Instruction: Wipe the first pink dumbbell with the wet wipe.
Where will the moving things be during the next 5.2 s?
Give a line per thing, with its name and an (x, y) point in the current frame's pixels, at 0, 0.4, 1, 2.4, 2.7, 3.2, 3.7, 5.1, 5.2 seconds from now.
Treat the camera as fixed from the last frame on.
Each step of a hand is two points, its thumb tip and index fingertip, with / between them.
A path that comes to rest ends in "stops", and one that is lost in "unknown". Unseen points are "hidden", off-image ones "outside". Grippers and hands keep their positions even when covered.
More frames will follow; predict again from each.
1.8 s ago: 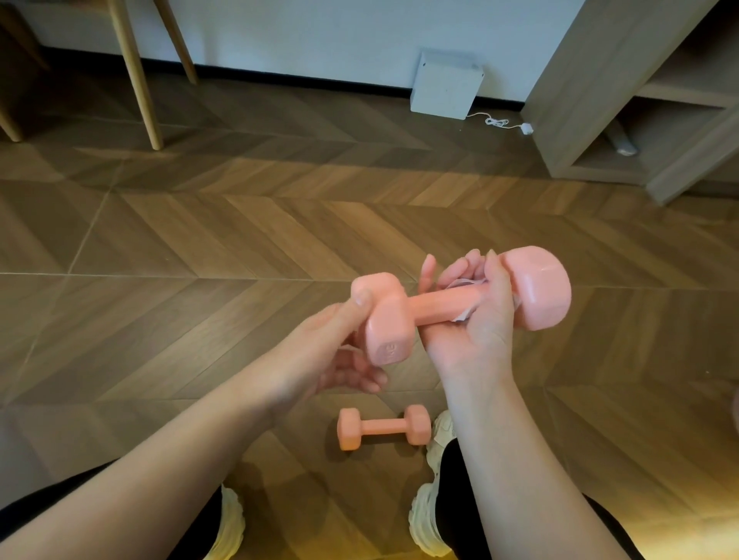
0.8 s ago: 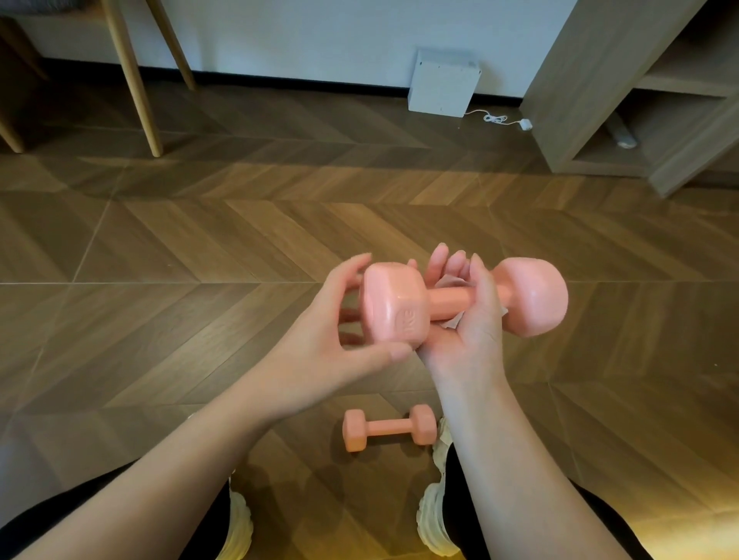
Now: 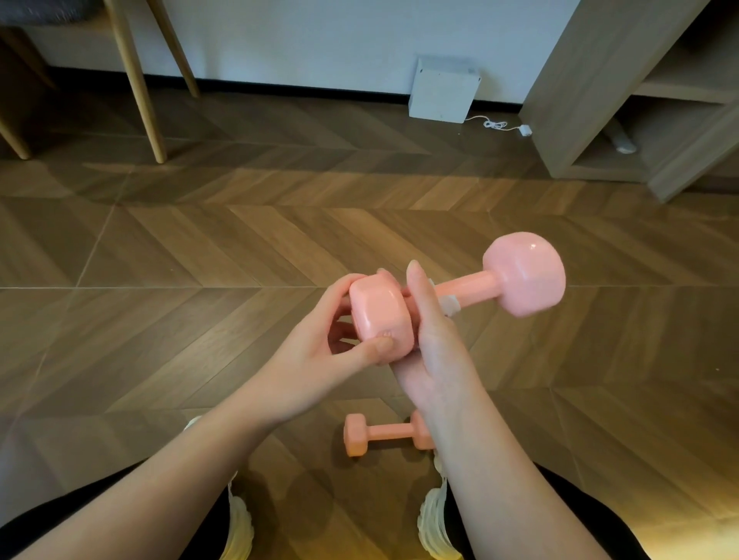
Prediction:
pink dumbbell: (456, 293) (432, 263) (428, 271) (415, 267) (418, 272) (421, 276) (420, 275) (424, 274) (430, 276)
white wet wipe: (447, 304) (410, 277) (417, 275) (419, 271) (401, 282) (451, 264) (423, 276) (403, 286) (415, 285)
left hand: (394, 339)/(387, 282) (355, 300)/(381, 300) (363, 305)/(368, 304) (351, 300)/(360, 301) (359, 308)/(359, 296) (361, 311)/(351, 306) (340, 296)/(369, 307) (379, 346)/(351, 271) (376, 345)/(353, 271)
right hand: (403, 266)/(376, 278) (380, 283)/(357, 268) (385, 283)/(397, 283) (415, 273)/(398, 272) (385, 292)/(371, 291) (449, 257)/(442, 255) (403, 278)/(399, 267) (386, 290)/(370, 289) (401, 283)/(386, 277)

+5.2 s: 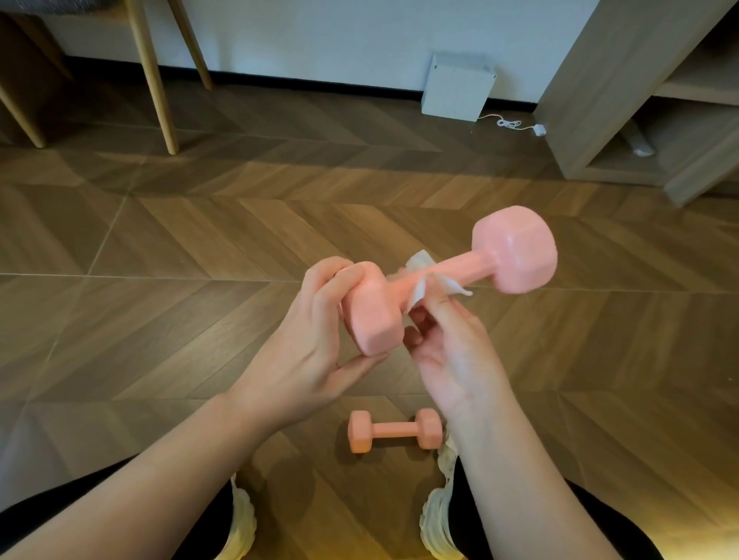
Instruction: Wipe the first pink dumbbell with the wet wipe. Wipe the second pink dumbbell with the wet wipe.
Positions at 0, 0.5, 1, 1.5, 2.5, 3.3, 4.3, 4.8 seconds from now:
pink dumbbell: (447, 275) (452, 250) (459, 259) (408, 314) (340, 333) (340, 332) (339, 340) (339, 340)
white wet wipe: (431, 283) (439, 262) (451, 273) (423, 293) (399, 335) (392, 339) (444, 400) (437, 380)
left hand: (389, 342)/(368, 267) (393, 341)/(353, 261) (368, 291)/(394, 300) (403, 344)/(399, 327) (343, 340)/(333, 345) (344, 337)/(334, 342) (408, 422)/(398, 407) (408, 420)/(402, 419)
right hand: (416, 280)/(401, 274) (426, 264)/(412, 248) (437, 275)/(428, 256) (426, 277)/(414, 281) (396, 335)/(396, 335) (389, 336)/(390, 337) (439, 399)/(443, 404) (432, 380)/(432, 381)

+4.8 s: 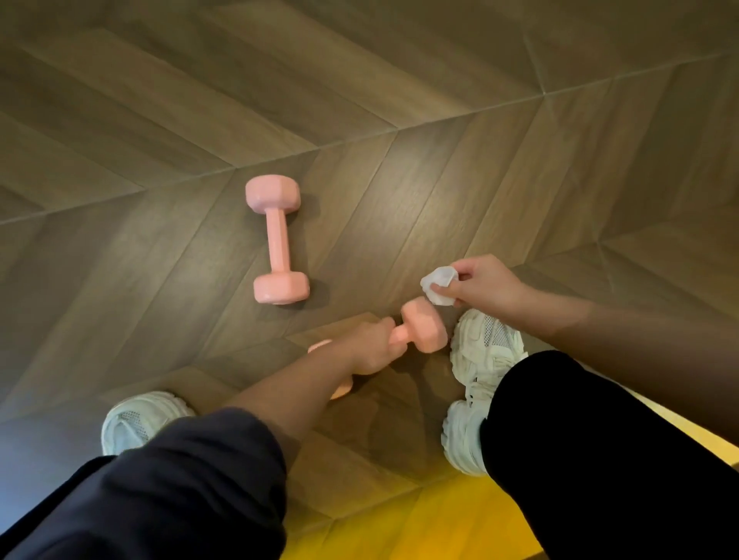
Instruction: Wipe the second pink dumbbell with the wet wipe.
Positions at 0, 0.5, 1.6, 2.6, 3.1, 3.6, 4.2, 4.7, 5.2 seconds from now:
pink dumbbell: (379, 345) outside hidden hidden hidden hidden hidden hidden hidden
left hand: (407, 343)/(397, 340) (176, 377)/(130, 363) unknown

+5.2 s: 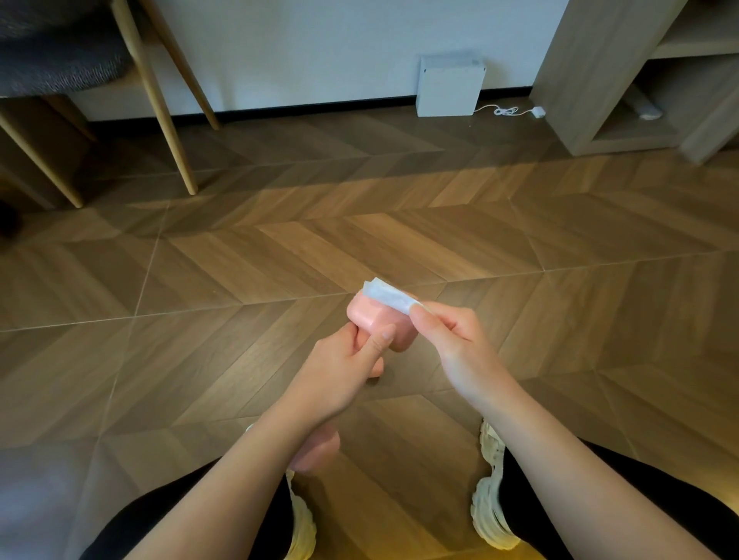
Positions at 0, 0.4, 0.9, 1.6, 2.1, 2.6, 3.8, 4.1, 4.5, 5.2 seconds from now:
pink dumbbell: (345, 378) (343, 368) (339, 373) (349, 354) (318, 311) (290, 316) (293, 306) stops
white wet wipe: (390, 296) (415, 300) (412, 312) (402, 299) (395, 290) (374, 312) (368, 336) (372, 324) (359, 334) (369, 326)
left hand: (392, 324)/(377, 350) (381, 316)/(371, 343) (389, 332)/(374, 348) (402, 367)/(371, 333) (346, 273)/(364, 291) (302, 277)/(292, 303) (294, 262)/(288, 291) (288, 265)/(282, 293) (294, 262)/(289, 291) (289, 267)/(282, 295)
right hand: (412, 304)/(404, 343) (426, 301)/(422, 339) (424, 312)/(437, 356) (391, 338)/(387, 343) (389, 312)/(375, 309) (356, 346)/(355, 301) (355, 338)/(347, 312) (347, 320)/(345, 311) (335, 348)/(356, 300) (353, 332)/(351, 311)

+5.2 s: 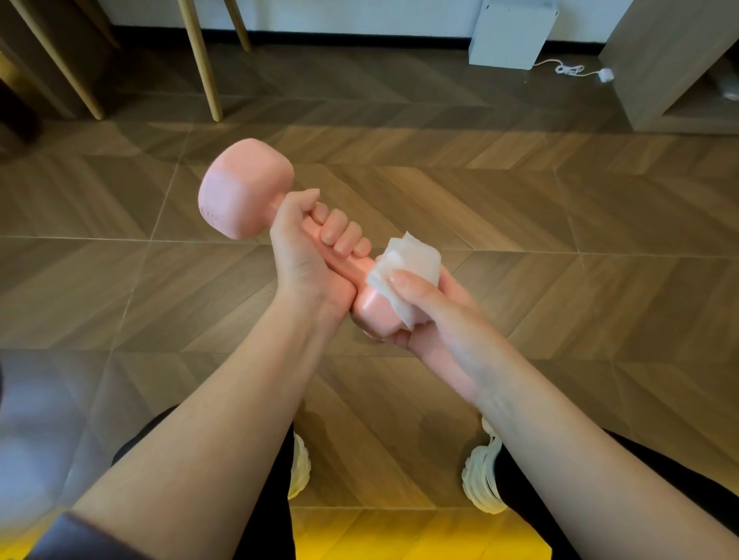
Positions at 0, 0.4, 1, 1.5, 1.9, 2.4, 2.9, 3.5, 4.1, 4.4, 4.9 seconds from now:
white wet wipe: (405, 274) (399, 284) (389, 285) (404, 278) (417, 276) (416, 278) (433, 274) (416, 279) (437, 277) (393, 288) (418, 283)
left hand: (324, 195)/(314, 225) (322, 184)/(320, 214) (317, 193)/(311, 222) (323, 185)/(317, 216) (321, 195)/(312, 221) (318, 202)/(310, 223) (327, 203)/(317, 224) (321, 190)/(318, 221) (319, 190)/(316, 220) (312, 193)/(310, 222) (328, 185)/(328, 218)
right hand: (389, 277)/(384, 256) (381, 285)/(378, 262) (362, 291)/(377, 257) (384, 281)/(366, 266) (390, 277)/(381, 249) (387, 270)/(379, 250) (406, 252)/(386, 259) (398, 264)/(392, 248) (417, 254)/(396, 242) (373, 301)/(387, 243) (393, 265)/(368, 268)

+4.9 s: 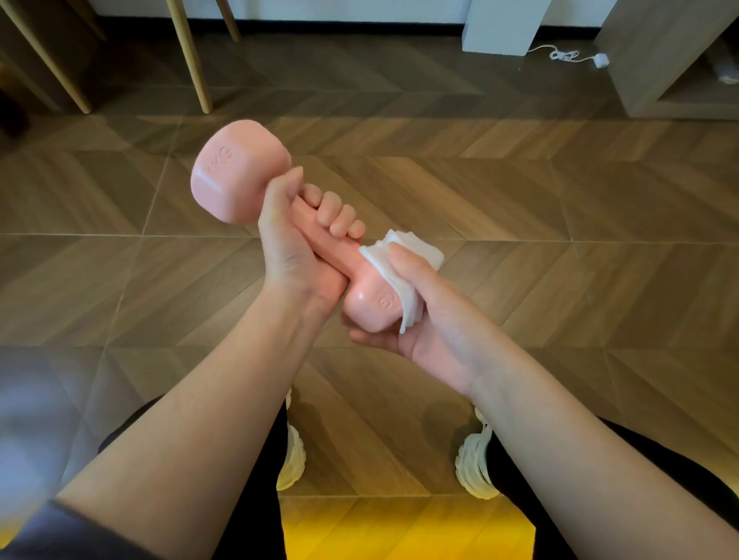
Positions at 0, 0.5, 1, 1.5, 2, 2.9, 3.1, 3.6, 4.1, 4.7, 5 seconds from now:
white wet wipe: (401, 270) (395, 261) (384, 266) (378, 274) (382, 271) (399, 263) (391, 265) (397, 261) (401, 263) (410, 258) (383, 272)
left hand: (308, 172)/(308, 206) (306, 197)/(300, 219) (305, 192)/(295, 212) (305, 197)/(293, 217) (302, 194)/(292, 212) (311, 181)/(304, 204) (301, 183)/(297, 208) (294, 185)/(287, 206) (311, 193)/(302, 216) (304, 192)/(295, 211) (307, 185)/(299, 212)
right hand: (373, 253)/(352, 257) (368, 249)/(365, 258) (363, 265)/(364, 243) (355, 285)/(364, 239) (361, 271)/(362, 244) (379, 231)/(367, 240) (366, 258)/(368, 229) (371, 236)/(357, 247) (381, 235)/(368, 246) (384, 238)/(367, 243) (358, 276)/(372, 241)

